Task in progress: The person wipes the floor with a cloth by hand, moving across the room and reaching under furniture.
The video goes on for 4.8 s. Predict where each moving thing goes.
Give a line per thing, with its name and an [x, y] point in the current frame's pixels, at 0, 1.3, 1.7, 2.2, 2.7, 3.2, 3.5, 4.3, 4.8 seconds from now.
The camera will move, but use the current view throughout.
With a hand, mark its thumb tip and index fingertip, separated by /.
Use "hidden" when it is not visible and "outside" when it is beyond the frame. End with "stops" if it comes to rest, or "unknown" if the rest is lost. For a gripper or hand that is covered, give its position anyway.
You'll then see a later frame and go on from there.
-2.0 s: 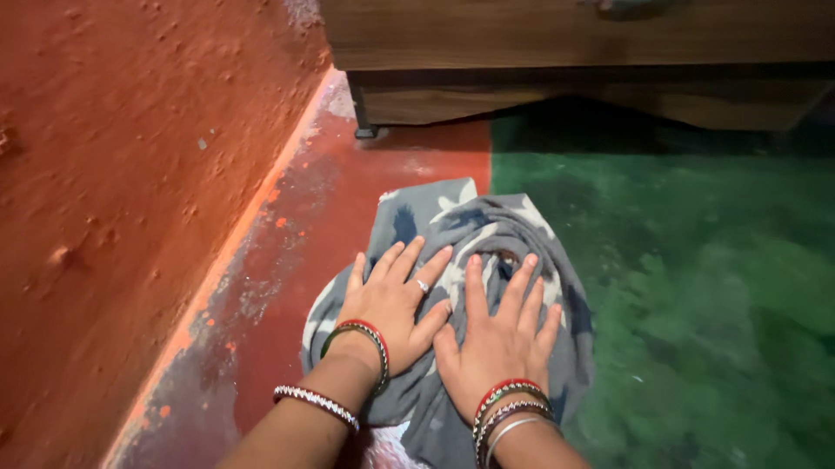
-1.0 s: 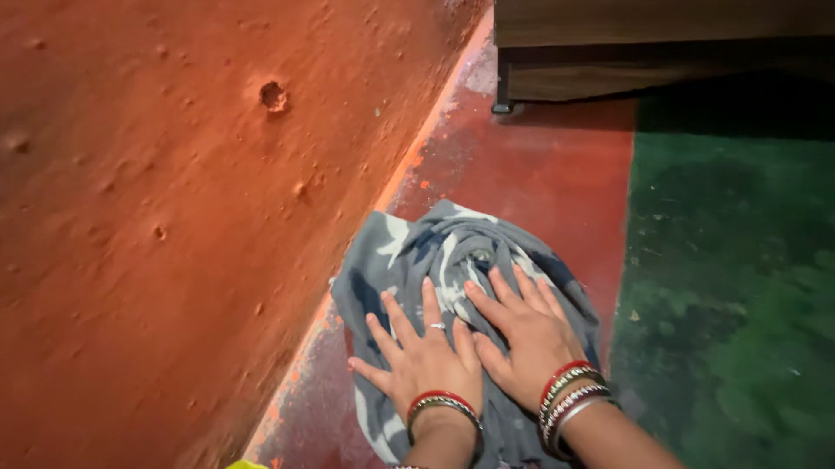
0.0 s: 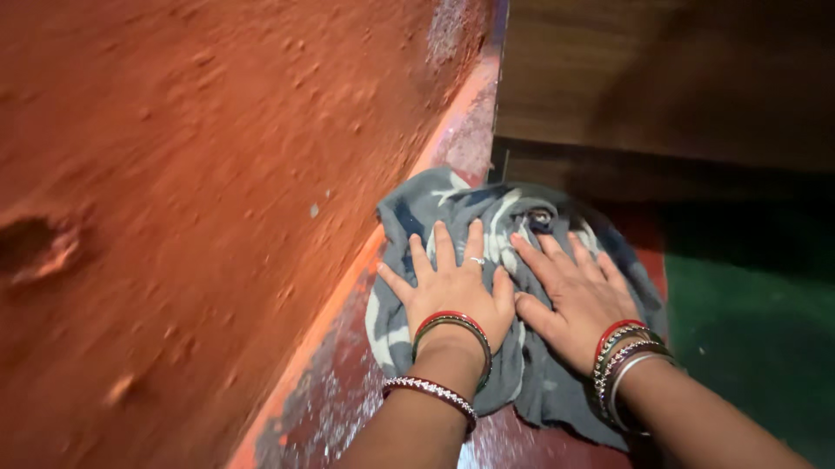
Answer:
grey patterned cloth: [511, 300] [550, 254] [579, 272] [723, 317] [691, 312] [618, 282] [634, 287] [764, 377] [688, 340]
left hand: [503, 276]/[473, 219] [551, 252]/[542, 204] [574, 289]/[551, 230] [718, 312]/[693, 251] [694, 267]/[678, 231] [614, 246]/[589, 212] [641, 234]/[605, 198] [786, 380]/[746, 318] [671, 344]/[665, 300]
right hand: [518, 301]/[513, 234] [549, 295]/[579, 246] [594, 291]/[590, 243] [743, 327]/[758, 290] [706, 297]/[730, 266] [635, 253]/[644, 239] [645, 251]/[661, 237] [807, 393]/[805, 346] [702, 358]/[708, 317]

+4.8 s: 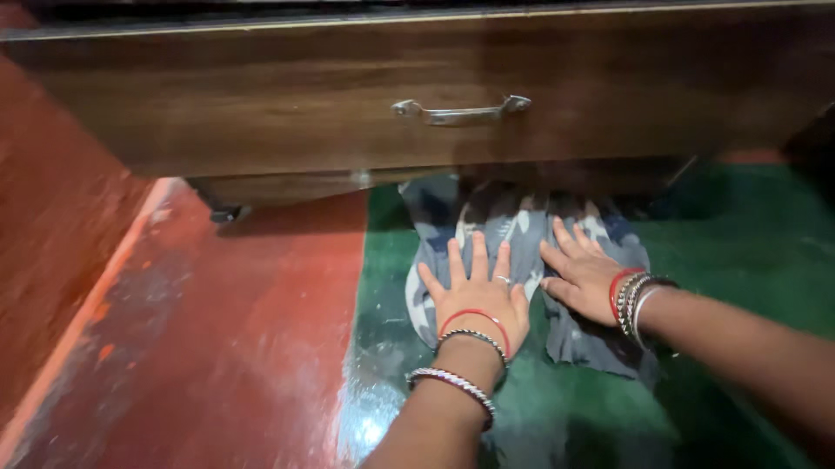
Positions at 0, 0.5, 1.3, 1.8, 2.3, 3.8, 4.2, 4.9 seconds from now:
grey patterned cloth: [532, 274] [517, 262] [583, 307] [821, 305] [798, 274] outside outside outside
left hand: [518, 290]/[502, 244] [503, 288]/[487, 238] [638, 378]/[566, 302] [824, 367]/[811, 299] outside/[802, 307] outside/[826, 306] outside outside
right hand: [548, 284]/[543, 241] [495, 274]/[527, 233] [603, 338]/[583, 281] [793, 346]/[830, 304] [785, 285]/[766, 272] outside outside outside

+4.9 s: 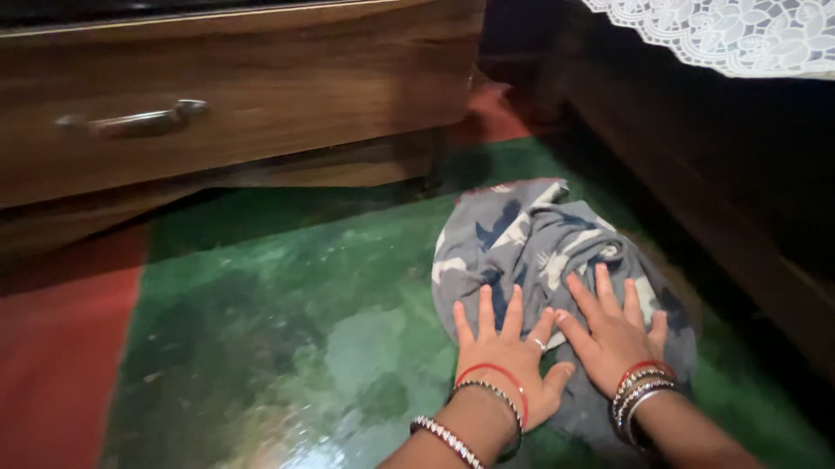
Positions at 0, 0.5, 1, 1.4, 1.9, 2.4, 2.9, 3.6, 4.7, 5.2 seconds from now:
grey patterned cloth: [561, 300] [607, 299] [693, 366] [561, 326] [413, 325] [419, 303] [388, 333] [386, 328] [413, 318] [471, 297]
left hand: [568, 372]/[546, 307] [641, 329]/[641, 298] [699, 432]/[692, 390] [522, 392]/[538, 340] [397, 358]/[405, 296] [399, 312]/[405, 265] [376, 372]/[370, 313] [386, 345]/[391, 287] [414, 336]/[411, 296] [472, 284]/[460, 250]
right hand: [558, 321]/[572, 280] [646, 299]/[673, 281] [697, 391]/[750, 386] [554, 348]/[597, 321] [426, 341]/[457, 285] [424, 294]/[454, 249] [405, 348]/[442, 295] [413, 330]/[424, 274] [437, 334]/[459, 282] [486, 284]/[526, 236]

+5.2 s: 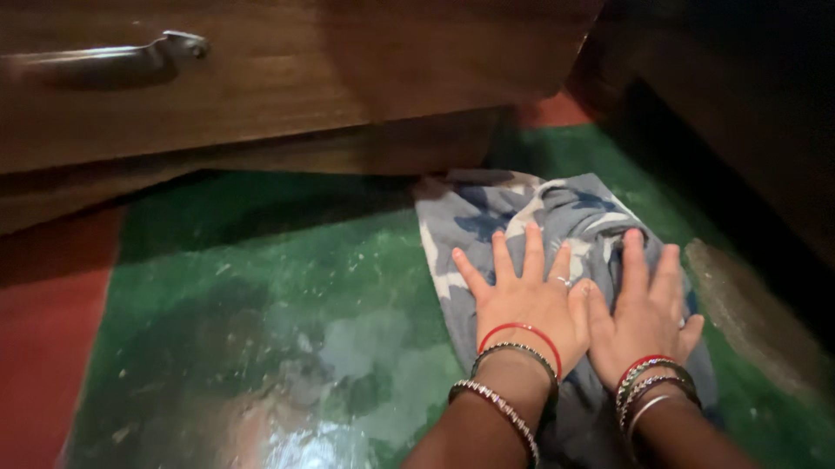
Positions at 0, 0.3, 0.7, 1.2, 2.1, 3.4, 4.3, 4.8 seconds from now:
grey patterned cloth: [568, 300] [573, 304] [548, 336] [727, 266] [598, 329] [632, 385] [799, 461] [562, 376]
left hand: [583, 287]/[560, 243] [584, 318]/[564, 263] [604, 365]/[567, 291] [720, 204]/[744, 145] [611, 336]/[588, 277] [651, 408]/[613, 329] outside [547, 394]/[534, 328]
right hand: [585, 285]/[638, 233] [588, 312]/[636, 253] [666, 374]/[720, 331] outside [598, 340]/[639, 292] [647, 406]/[655, 336] [772, 449]/[834, 434] [552, 376]/[599, 327]

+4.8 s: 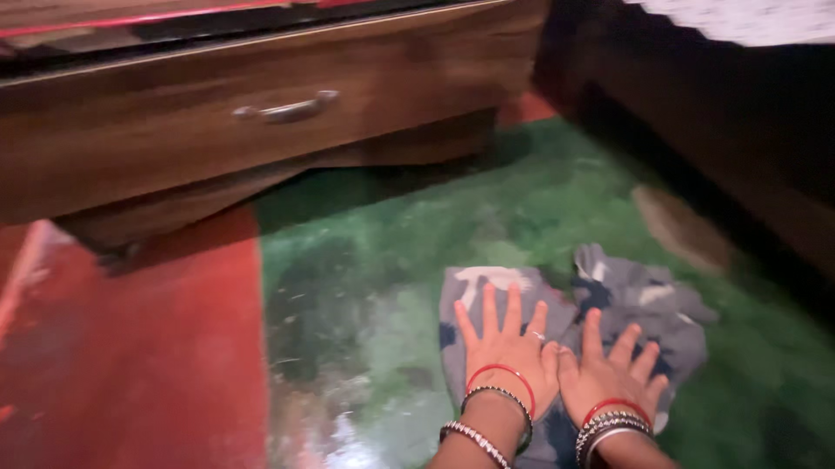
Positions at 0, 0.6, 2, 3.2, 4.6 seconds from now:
grey patterned cloth: [568, 345] [447, 314] [562, 287] [565, 300] [782, 449]
left hand: [555, 352]/[543, 307] [437, 310]/[421, 271] [563, 275]/[555, 239] [556, 295]/[545, 253] [798, 468]/[773, 401]
right hand: [561, 350]/[598, 310] [454, 313]/[462, 262] [570, 294]/[602, 262] [574, 304]/[608, 275] outside/[824, 453]

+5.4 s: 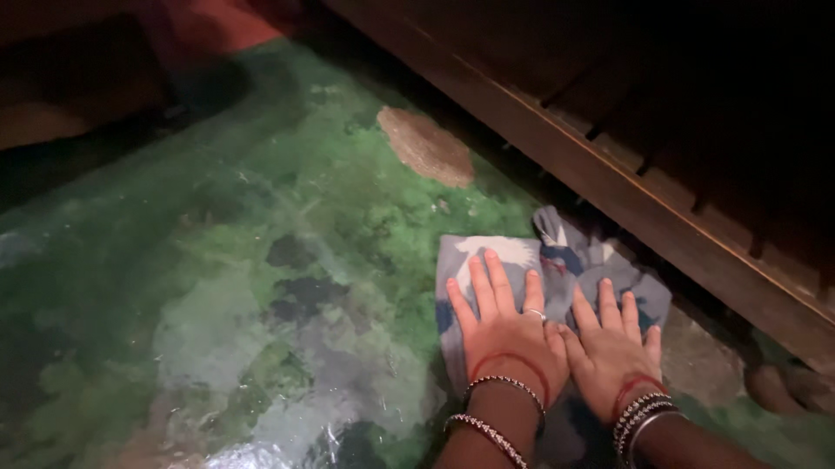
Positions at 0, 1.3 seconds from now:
grey patterned cloth: [551, 319] [597, 354]
left hand: [557, 327]/[529, 270] [604, 374]/[578, 306]
right hand: [562, 333]/[579, 286] [593, 356]/[608, 296]

